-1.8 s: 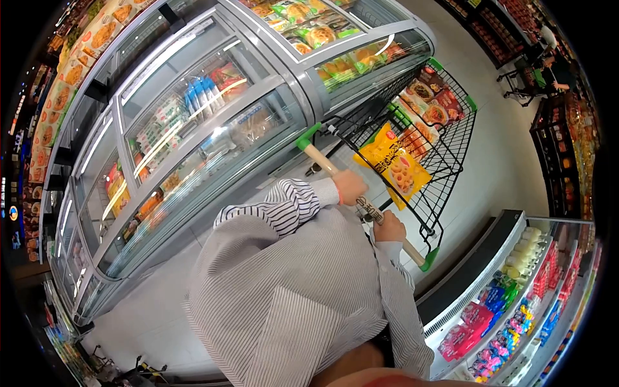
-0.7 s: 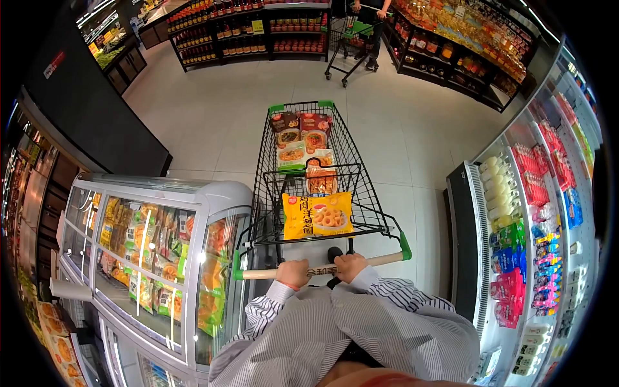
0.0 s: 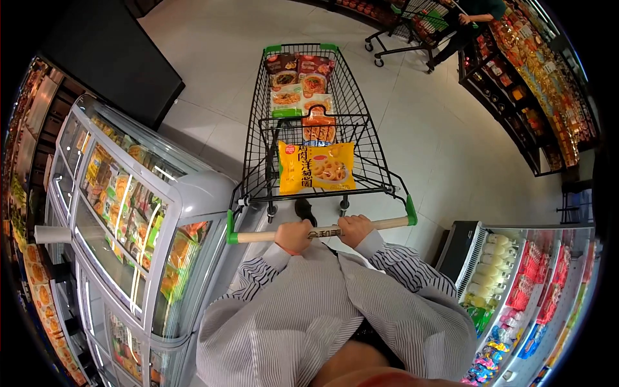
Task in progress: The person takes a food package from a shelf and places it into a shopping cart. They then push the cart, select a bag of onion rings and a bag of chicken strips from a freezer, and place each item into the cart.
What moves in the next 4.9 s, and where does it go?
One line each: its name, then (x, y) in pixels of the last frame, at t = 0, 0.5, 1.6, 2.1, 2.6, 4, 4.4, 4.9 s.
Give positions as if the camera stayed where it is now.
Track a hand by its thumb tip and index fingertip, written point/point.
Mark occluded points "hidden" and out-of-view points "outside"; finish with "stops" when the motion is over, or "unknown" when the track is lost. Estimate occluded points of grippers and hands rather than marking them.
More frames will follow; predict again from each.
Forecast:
black wire shopping cart with green trim: (309, 131) (335, 51) (332, 11) (318, 1) outside outside outside outside
left hand: (308, 234)/(305, 229) (332, 134)/(327, 130) (341, 51)/(334, 49) (323, 34)/(320, 34) (308, 22)/(304, 21) (295, 13)/(293, 14) (296, 9)/(293, 12) (286, 5)/(284, 6)
right hand: (339, 229)/(345, 226) (358, 130)/(359, 126) (353, 50)/(354, 47) (337, 34)/(340, 32) (321, 23)/(323, 22) (320, 13)/(323, 16) (319, 25)/(323, 27) (285, 5)/(285, 6)

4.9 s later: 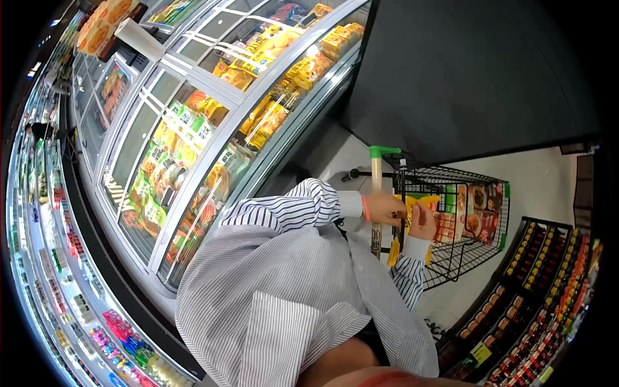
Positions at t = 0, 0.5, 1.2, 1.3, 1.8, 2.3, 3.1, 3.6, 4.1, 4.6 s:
black wire shopping cart with green trim: (447, 218) (448, 239) stops
sliding glass freezer lid: (266, 48) (266, 48) (273, 26) (271, 28) (255, 18) (232, 10) stops
left hand: (397, 224)/(400, 214) (302, 67)/(308, 66) (286, 13)/(304, 19) (284, 13)/(302, 18) (262, 5)/(275, 5) (222, 3)/(239, 5) (228, 13)/(236, 11) (253, 73)/(257, 84) (444, 220)/(438, 221) (421, 207)/(419, 201)
right hand: (415, 208)/(418, 202) (316, 72)/(323, 64) (306, 11)/(310, 18) (304, 11)/(307, 18) outside/(281, 4) outside (240, 10)/(236, 13) (220, 105)/(253, 73) (430, 277)/(436, 271) (402, 264)/(399, 265)

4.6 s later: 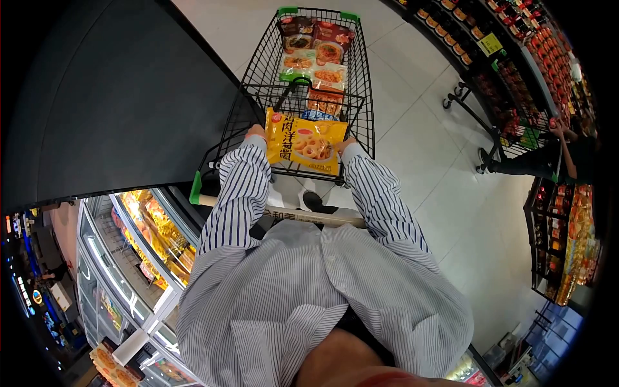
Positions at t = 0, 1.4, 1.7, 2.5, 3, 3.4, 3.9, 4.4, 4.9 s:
yellow bag of chicken onion rings: (305, 141) (139, 278) (151, 306) (134, 270) (148, 266) (165, 277) (162, 286) (159, 286) (160, 292)
yellow bag of chicken strips: hidden hidden hidden hidden (162, 307) (162, 307) (162, 307) (162, 307) (175, 306)
left hand: (265, 132)/(261, 133) (147, 317)/(148, 314) (164, 345)/(164, 344) (148, 288)/(147, 285) (167, 280)/(169, 279) (175, 293)/(177, 291) (169, 299)/(173, 299) (161, 294)/(161, 295) (186, 297)/(189, 296)
right hand: (340, 146)/(342, 149) (140, 210)/(141, 208) (138, 251)/(139, 251) (124, 248)/(125, 245) (135, 246)/(137, 242) (175, 264)/(178, 263) (178, 275)/(180, 275) (176, 278)/(180, 277) (179, 274)/(185, 273)

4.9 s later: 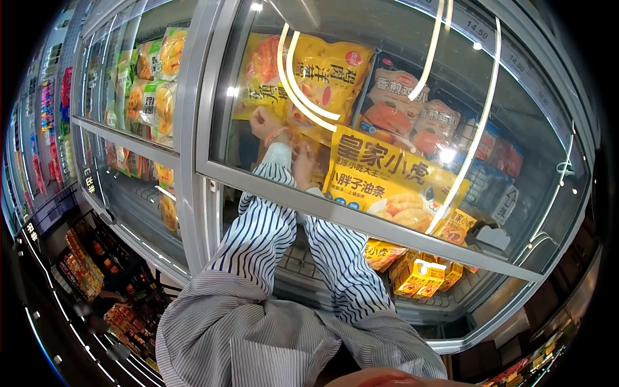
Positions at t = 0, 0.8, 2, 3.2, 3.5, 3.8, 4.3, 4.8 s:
yellow bag of chicken strips: (263, 77) (267, 99) (259, 305) outside outside (208, 382) (233, 348) (244, 335)
left hand: (262, 107)/(260, 109) (258, 140)/(263, 140) (272, 287)/(268, 274) (165, 361)/(171, 362) outside outside (253, 355)/(255, 353) (259, 342)/(263, 339)
right hand: (305, 141)/(298, 142) (308, 126)/(303, 126) (336, 236)/(338, 225) outside outside (197, 375)/(200, 374) (220, 346)/(221, 343) (228, 334)/(229, 330)

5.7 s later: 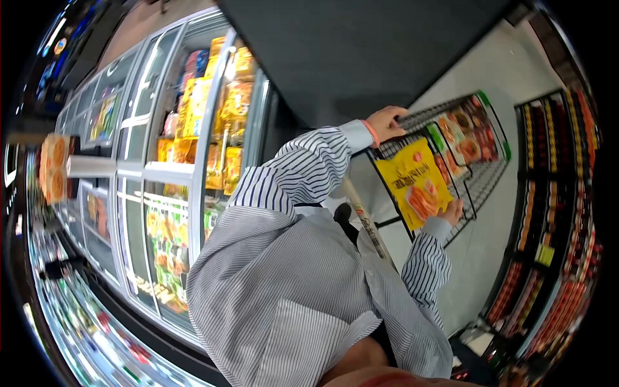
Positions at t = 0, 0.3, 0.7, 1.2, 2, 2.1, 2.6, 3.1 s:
black wire shopping cart with green trim: (440, 164) (413, 77) stops
sliding glass freezer lid: (147, 95) (147, 95) (147, 95) (139, 91) (155, 82) (167, 79) (168, 79) (146, 113)
left hand: (404, 133)/(406, 113) (255, 80)/(244, 63) (170, 97)/(159, 93) (158, 88)/(146, 86) (182, 85)/(182, 80) (190, 83)/(190, 79) (202, 82)/(196, 72) (281, 163)/(284, 150)
right hand: (455, 201)/(456, 196) (309, 100)/(304, 98) (177, 93)/(176, 84) (151, 87)/(145, 83) (179, 75)/(179, 74) (187, 73)/(186, 72) (196, 67)/(193, 65) (241, 165)/(245, 164)

